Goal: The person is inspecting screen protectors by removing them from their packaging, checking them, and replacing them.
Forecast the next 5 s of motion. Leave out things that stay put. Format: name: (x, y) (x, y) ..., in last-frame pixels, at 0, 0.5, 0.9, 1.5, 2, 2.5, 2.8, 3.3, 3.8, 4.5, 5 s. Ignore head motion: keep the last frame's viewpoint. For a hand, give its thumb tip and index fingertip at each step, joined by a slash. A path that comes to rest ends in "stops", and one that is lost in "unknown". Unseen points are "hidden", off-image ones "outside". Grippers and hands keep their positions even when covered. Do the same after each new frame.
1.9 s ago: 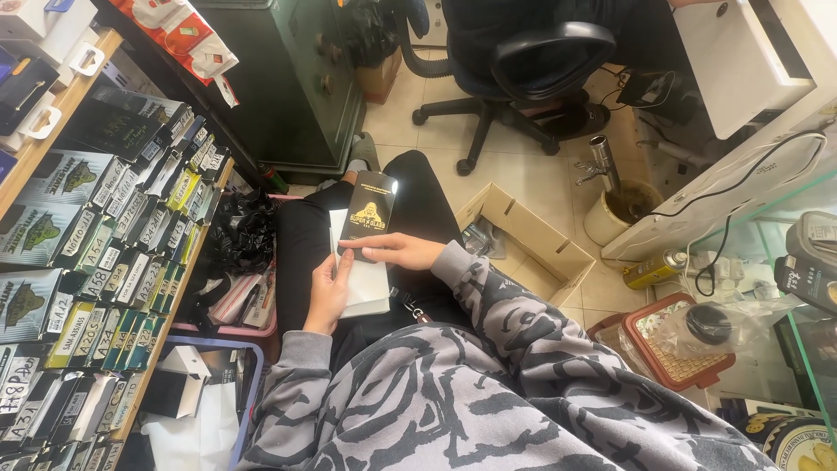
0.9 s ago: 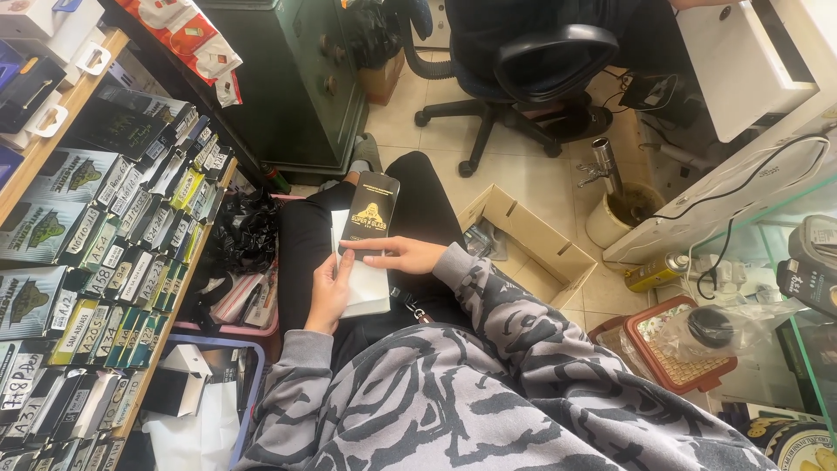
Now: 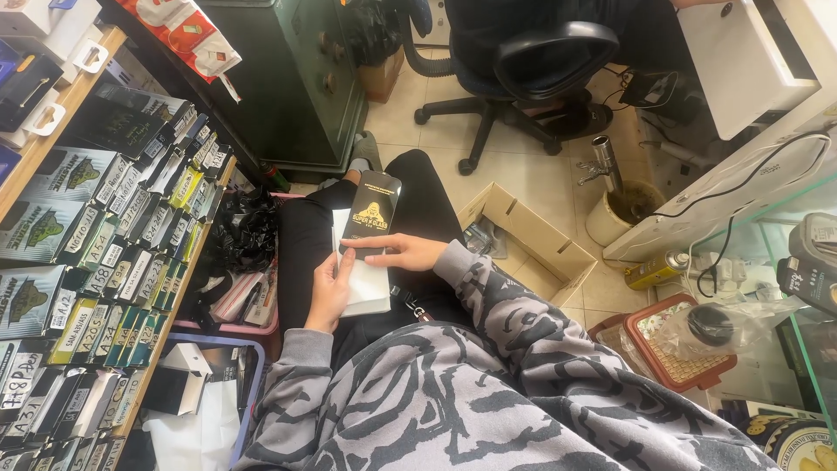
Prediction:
black screen protector with gold logo: (371, 215) (377, 220) (371, 215) (369, 215) (376, 220) (347, 210) (346, 208) (381, 223) (371, 215) (380, 221) (374, 215)
left hand: (352, 248)/(363, 259) (359, 247)/(368, 259) (353, 250)/(362, 260) (348, 247)/(360, 259) (355, 248)/(365, 262) (335, 242)/(353, 254) (336, 241)/(353, 254) (364, 247)/(373, 267) (354, 246)/(366, 258) stops
right hand: (363, 260)/(343, 243) (376, 213)/(378, 174) (365, 258)/(344, 242) (363, 246)/(345, 223) (380, 210)/(375, 178) (356, 251)/(338, 238) (364, 242)/(350, 246) (391, 199)/(391, 167) (364, 255)/(344, 242) (379, 208)/(374, 177) (364, 243)/(345, 239)

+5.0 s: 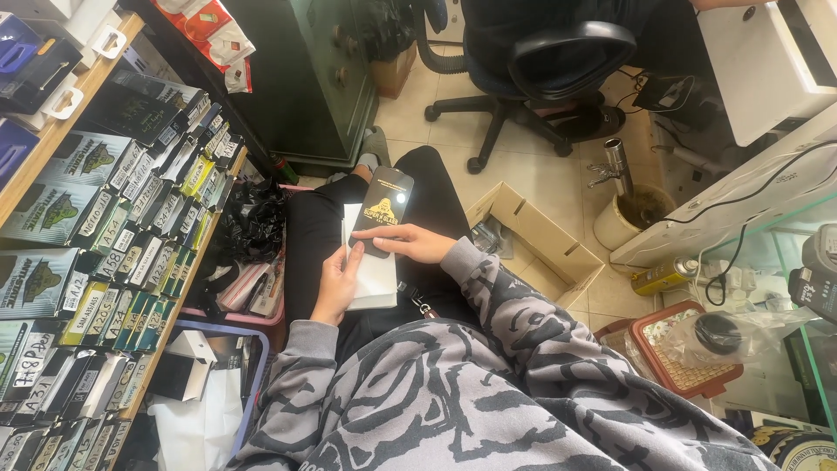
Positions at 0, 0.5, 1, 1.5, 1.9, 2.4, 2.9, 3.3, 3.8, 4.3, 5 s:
black screen protector with gold logo: (383, 211) (387, 217) (381, 211) (407, 200) (427, 182) (407, 183) (410, 187) (408, 187) (412, 190) (412, 195) (407, 188)
white paper sleeve: (373, 267) (374, 268) (372, 265) (391, 252) (403, 233) (388, 239) stops
stack of white paper sleeves: (373, 271) (374, 274) (372, 270) (390, 257) (401, 238) (388, 245) stops
left hand: (362, 240)/(373, 252) (364, 241)/(375, 251) (362, 239)/(373, 250) (385, 224)/(395, 239) (403, 203)/(410, 220) (381, 209)/(391, 227) (389, 206)/(399, 222) (386, 211)/(399, 224) (389, 216)/(398, 228) (390, 216)/(399, 226) (384, 214)/(394, 222)
right hand: (372, 238)/(353, 234) (386, 205)/(384, 171) (377, 225)/(359, 217) (404, 204)/(397, 176) (423, 190)/(418, 162) (393, 202)/(381, 192) (406, 180)/(411, 148) (394, 211)/(380, 207) (408, 190)/(396, 169) (413, 195)/(401, 181) (396, 226)/(382, 212)

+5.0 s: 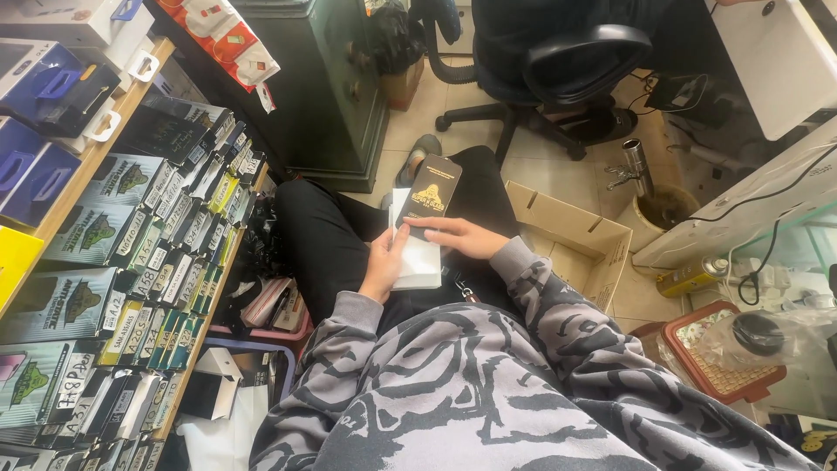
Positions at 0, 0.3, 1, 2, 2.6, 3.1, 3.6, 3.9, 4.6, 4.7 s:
black screen protector with gold logo: (430, 195) (441, 205) (436, 200) (443, 192) (482, 153) (471, 161) (443, 188) (436, 184) hidden hidden
white paper sleeve: (417, 249) (421, 253) (420, 252) (419, 247) (424, 240) (428, 239) (431, 242) (426, 241) (445, 210) (471, 188)
left hand: (408, 221)/(417, 230) (418, 223)/(425, 235) (414, 223)/(420, 227) (416, 222)/(421, 228) (424, 228)/(420, 229) (423, 227)/(420, 228) (426, 228)/(422, 229) (425, 225)/(419, 226) (398, 223)/(420, 227) (402, 227)/(421, 226)
right hand: (423, 232)/(406, 220) (448, 190)/(447, 162) (424, 225)/(407, 217) (451, 192)/(453, 197) (484, 165)/(492, 156) (475, 173)/(477, 165) (456, 188)/(461, 159) (450, 194)/(449, 172) (465, 186)/(468, 169) (498, 170)/(506, 158)

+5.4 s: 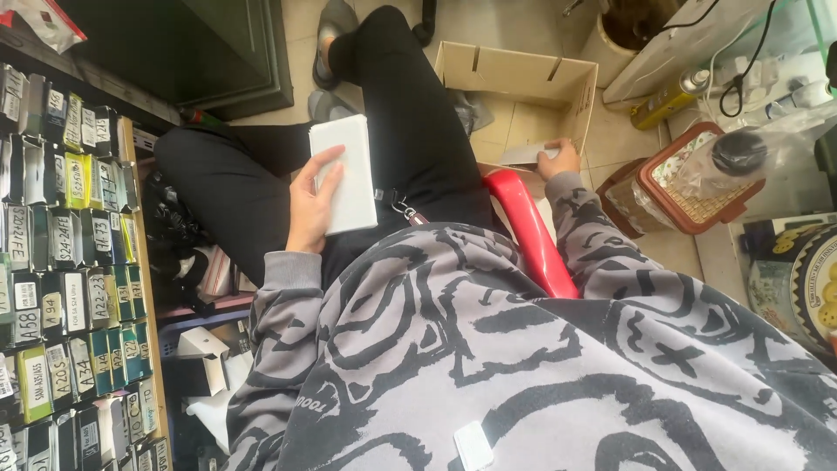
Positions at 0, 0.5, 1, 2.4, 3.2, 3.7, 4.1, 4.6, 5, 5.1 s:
stack of white paper sleeves: (344, 174) (342, 174) (331, 172) (325, 167) (323, 164) (330, 167) (330, 166) (333, 164) (322, 160) (323, 161)
black screen protector with gold logo: hidden hidden hidden hidden hidden hidden hidden (334, 70) (380, 22) (371, 48)
left hand: (341, 167)/(344, 149) (340, 165)/(342, 146) (331, 163)/(328, 142) (319, 166)/(313, 141) (312, 152)/(315, 140) (322, 158)/(324, 150) (340, 162)/(329, 150) (340, 156)/(331, 151) (313, 148)/(317, 145) (309, 145)/(318, 144)
right hand: (537, 156)/(544, 147) (544, 143)/(547, 152) (515, 155)/(530, 154) (328, 111)/(339, 99) (324, 100)/(317, 94) (329, 86)/(345, 111) (325, 85)/(327, 88) (337, 47)/(339, 55) outside outside

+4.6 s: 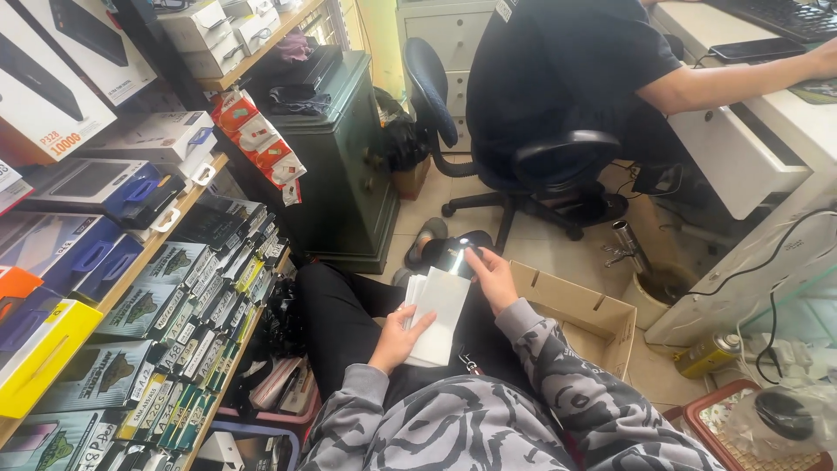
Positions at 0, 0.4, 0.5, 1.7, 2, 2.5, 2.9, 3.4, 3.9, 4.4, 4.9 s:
stack of white paper sleeves: (434, 317) (425, 312) (425, 313) (420, 319) stops
black screen protector with gold logo: (456, 260) (489, 243) (479, 255) (438, 271) (447, 278) (435, 272) (449, 281) (440, 276) stops
left hand: (444, 311)/(433, 308) (425, 302)/(423, 302) (424, 299)/(424, 302) (418, 298)/(423, 306) (426, 299)/(431, 307) (415, 296)/(422, 302) (427, 300)/(432, 310) (421, 298)/(428, 304) stops
right hand: (464, 249)/(461, 254) (522, 231)/(513, 233) (510, 233)/(506, 234) (430, 295)/(415, 291) (459, 258)/(457, 235) (433, 300)/(420, 299) (445, 268)/(448, 235) (431, 301)/(417, 294) (440, 275)/(436, 247) (440, 278)/(429, 261) (429, 304)/(419, 278)

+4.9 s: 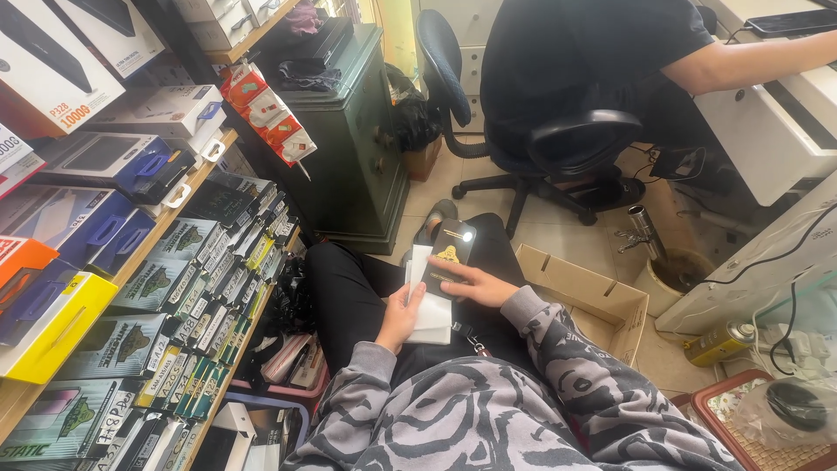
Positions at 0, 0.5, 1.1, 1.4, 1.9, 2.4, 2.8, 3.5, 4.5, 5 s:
right hand: (437, 285)/(428, 259) (461, 244)/(462, 217) (445, 288)/(430, 286) (449, 272)/(435, 276) (459, 253)/(447, 236) (447, 264)/(433, 261) (461, 245)/(464, 216) (447, 263)/(435, 245) (454, 255)/(452, 227) (440, 282)/(426, 272)

